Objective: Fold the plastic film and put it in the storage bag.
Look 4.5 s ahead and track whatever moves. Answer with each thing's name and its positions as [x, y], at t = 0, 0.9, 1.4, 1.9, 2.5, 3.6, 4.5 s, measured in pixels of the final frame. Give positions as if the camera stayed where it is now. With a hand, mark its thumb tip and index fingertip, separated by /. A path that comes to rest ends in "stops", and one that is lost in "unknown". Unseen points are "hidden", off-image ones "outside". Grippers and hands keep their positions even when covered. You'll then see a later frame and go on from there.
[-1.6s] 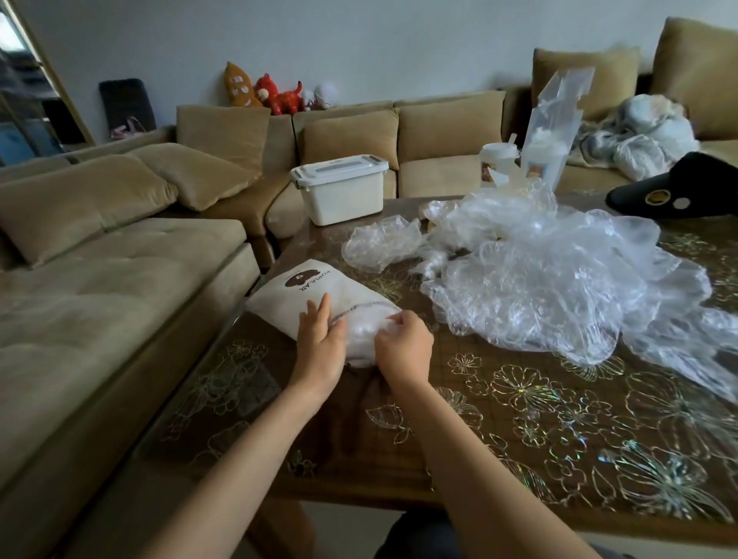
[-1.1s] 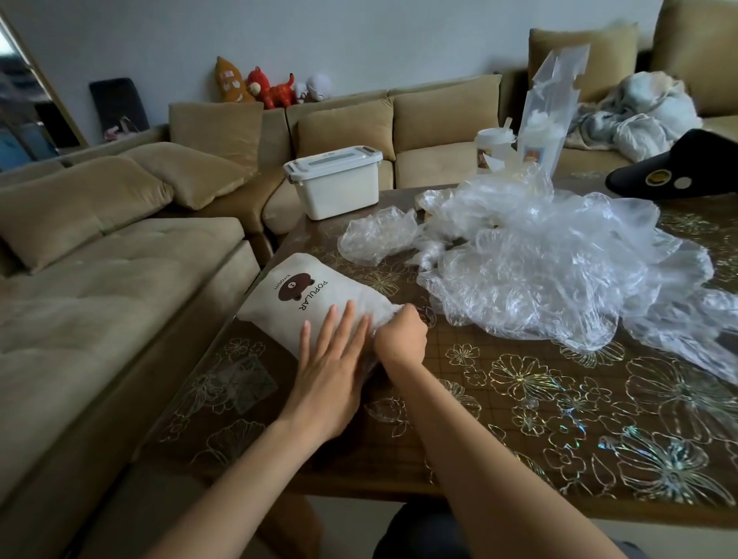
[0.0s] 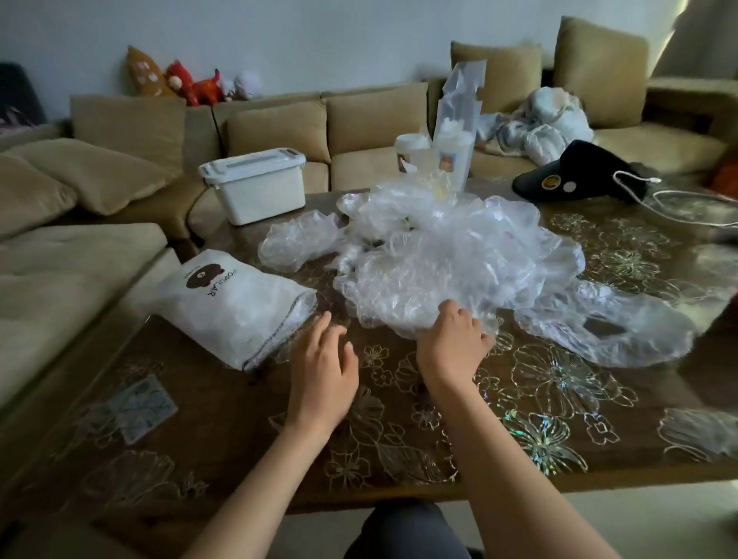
clear plastic film cover: [406, 295] [368, 373] [355, 361] [361, 373] [366, 393] [375, 398] [371, 379]
left hand: [348, 337]/[344, 322] [334, 392]/[343, 392] [290, 320]/[305, 329] [278, 357]/[296, 362] [298, 350]/[262, 334] [352, 477]/[351, 409] [315, 378]/[316, 393]
right hand: [439, 324]/[443, 308] [408, 358]/[391, 353] [400, 332]/[405, 343] [396, 334]/[398, 355] [449, 349]/[453, 310] [392, 465]/[392, 402] [417, 368]/[443, 391]

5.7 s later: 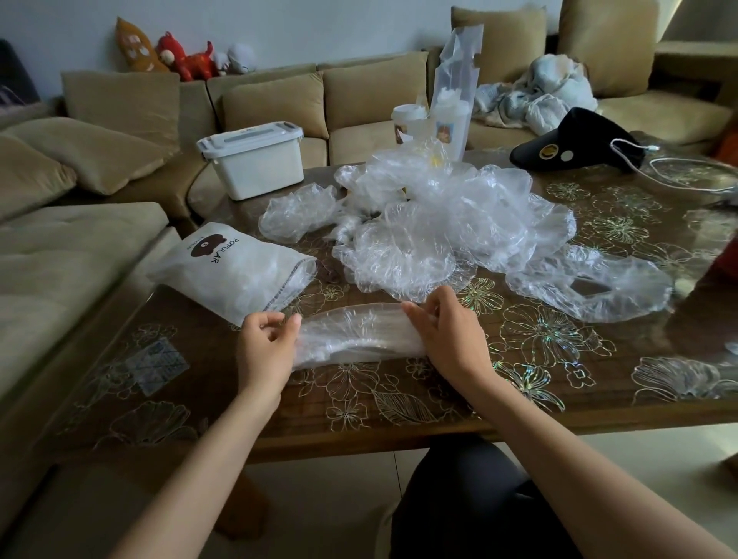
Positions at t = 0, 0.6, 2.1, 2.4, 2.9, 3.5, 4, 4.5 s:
clear plastic film cover: [355, 332] [348, 353] [365, 341] [365, 333] [389, 361] [376, 354] [371, 345] [373, 348]
left hand: [296, 310]/[286, 313] [326, 316]/[336, 295] [324, 236]/[324, 231] [360, 310]/[367, 307] [342, 290]/[375, 317] [373, 324]/[363, 308] [372, 331]/[361, 315] [356, 305]/[369, 318]
right hand: [405, 300]/[427, 313] [366, 353]/[357, 325] [353, 314]/[353, 314] [369, 306]/[376, 312] [400, 307]/[383, 308] [380, 311]/[381, 307] [383, 321]/[383, 303] [403, 324]/[376, 328]

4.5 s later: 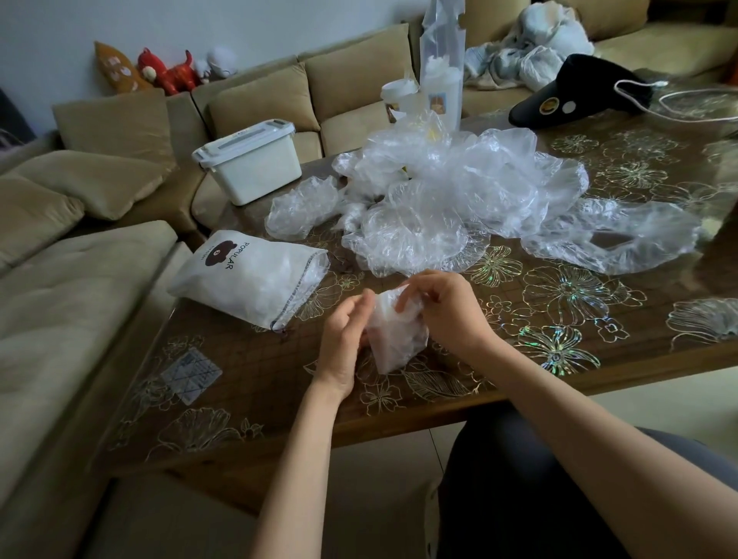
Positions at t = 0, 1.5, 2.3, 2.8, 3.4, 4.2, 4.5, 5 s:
white drawstring storage bag with bear print: [250, 277] [250, 277] [250, 277] [227, 260] [236, 272] [247, 282] stops
clear plastic film cover: [395, 331] [377, 313] [339, 281] [288, 289] [286, 310] hidden hidden hidden
clear plastic film cover: hidden hidden hidden hidden hidden [394, 239] [404, 236] [367, 268]
left hand: [373, 290]/[388, 302] [367, 305]/[362, 299] [306, 316]/[301, 307] [275, 307]/[257, 270] [271, 310]/[254, 280] [293, 314]/[282, 312] [292, 316]/[290, 310] [301, 318]/[286, 286]
right hand: [422, 303]/[396, 310] [393, 315]/[379, 315] [345, 279]/[344, 267] [279, 291]/[280, 285] [271, 293]/[276, 297] [374, 268]/[377, 232] [400, 270]/[401, 257] [375, 308]/[370, 312]

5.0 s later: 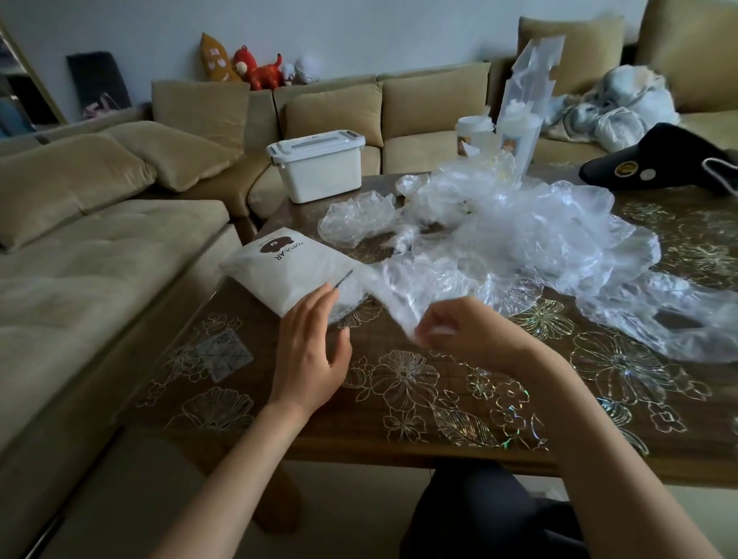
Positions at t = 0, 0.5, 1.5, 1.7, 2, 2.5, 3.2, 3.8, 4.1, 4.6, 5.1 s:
clear plastic film cover: [421, 290] [432, 396] [426, 392] [428, 388] [423, 362] [419, 359] [426, 361] [447, 366] [461, 363] [450, 371] [460, 399]
left hand: [345, 324]/[338, 290] [403, 349]/[410, 316] [380, 446]/[401, 396] [386, 432]/[403, 391] [371, 354]/[374, 376] [368, 339]/[353, 369] [426, 347]/[413, 317] [425, 360]/[409, 332] [436, 353]/[455, 322] [449, 339]/[451, 328] [427, 325]/[435, 328]
right hand: [421, 332]/[415, 334] [473, 326]/[442, 315] [462, 449]/[454, 397] [458, 447]/[442, 379] [472, 352]/[493, 369] [474, 325]/[485, 328] [424, 357]/[425, 315] [471, 355]/[483, 327] [492, 359]/[489, 355] [469, 314]/[446, 321] [450, 350]/[443, 340]

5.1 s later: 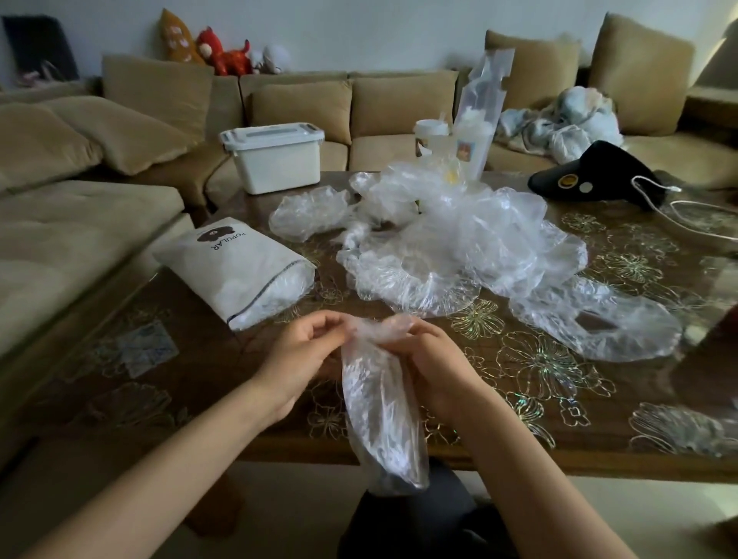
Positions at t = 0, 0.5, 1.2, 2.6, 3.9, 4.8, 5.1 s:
white drawstring storage bag with bear print: [236, 271] [236, 271] [236, 271] [236, 271] [236, 271] [218, 268] [214, 270]
clear plastic film cover: [382, 398] [370, 390] [374, 381] [370, 358] [309, 322] [235, 314] [239, 315]
left hand: [354, 322]/[362, 326] [359, 339]/[359, 333] [363, 349]/[361, 340] [358, 357]/[354, 350] [272, 329]/[268, 311] [228, 329]/[212, 283] [213, 331]/[197, 286]
right hand: [376, 349]/[368, 338] [395, 347]/[370, 319] [378, 349]/[379, 337] [381, 362]/[369, 341] [316, 325]/[322, 321] [232, 311]/[225, 308] [242, 317]/[244, 319]

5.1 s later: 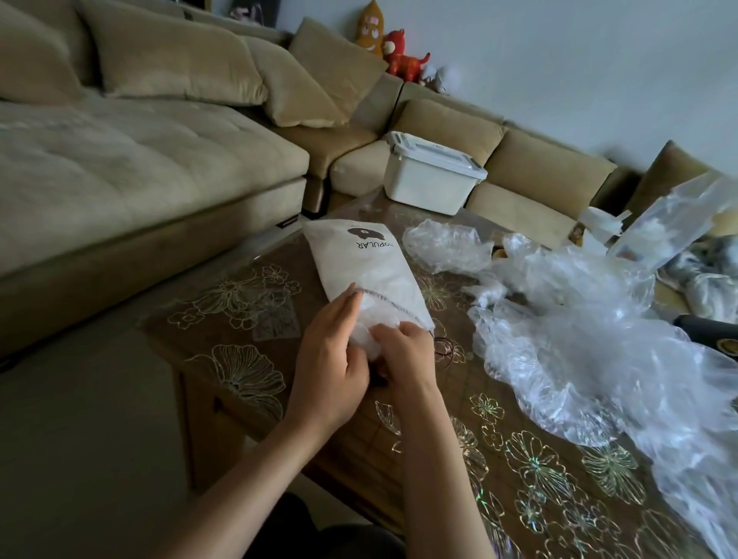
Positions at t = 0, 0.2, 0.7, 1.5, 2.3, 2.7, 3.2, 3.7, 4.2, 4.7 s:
clear plastic film cover: hidden hidden hidden [544, 372] [500, 464] [482, 469] [486, 453] [502, 438] [515, 458] [509, 481]
left hand: [351, 340]/[356, 287] [364, 330]/[364, 293] [354, 349]/[369, 347] [382, 358]/[395, 345] [467, 502]/[457, 491] [393, 459]/[435, 449] [441, 399]/[411, 427] [466, 387]/[462, 394] [431, 386]/[433, 376] [507, 470]/[536, 434]
right hand: [371, 333]/[376, 339] [364, 309]/[366, 318] [377, 315]/[364, 304] [538, 423]/[538, 425] outside/[512, 464] [521, 544]/[507, 489] [548, 459]/[578, 529] [571, 463]/[592, 515] [588, 498]/[618, 504] [522, 498]/[524, 464]

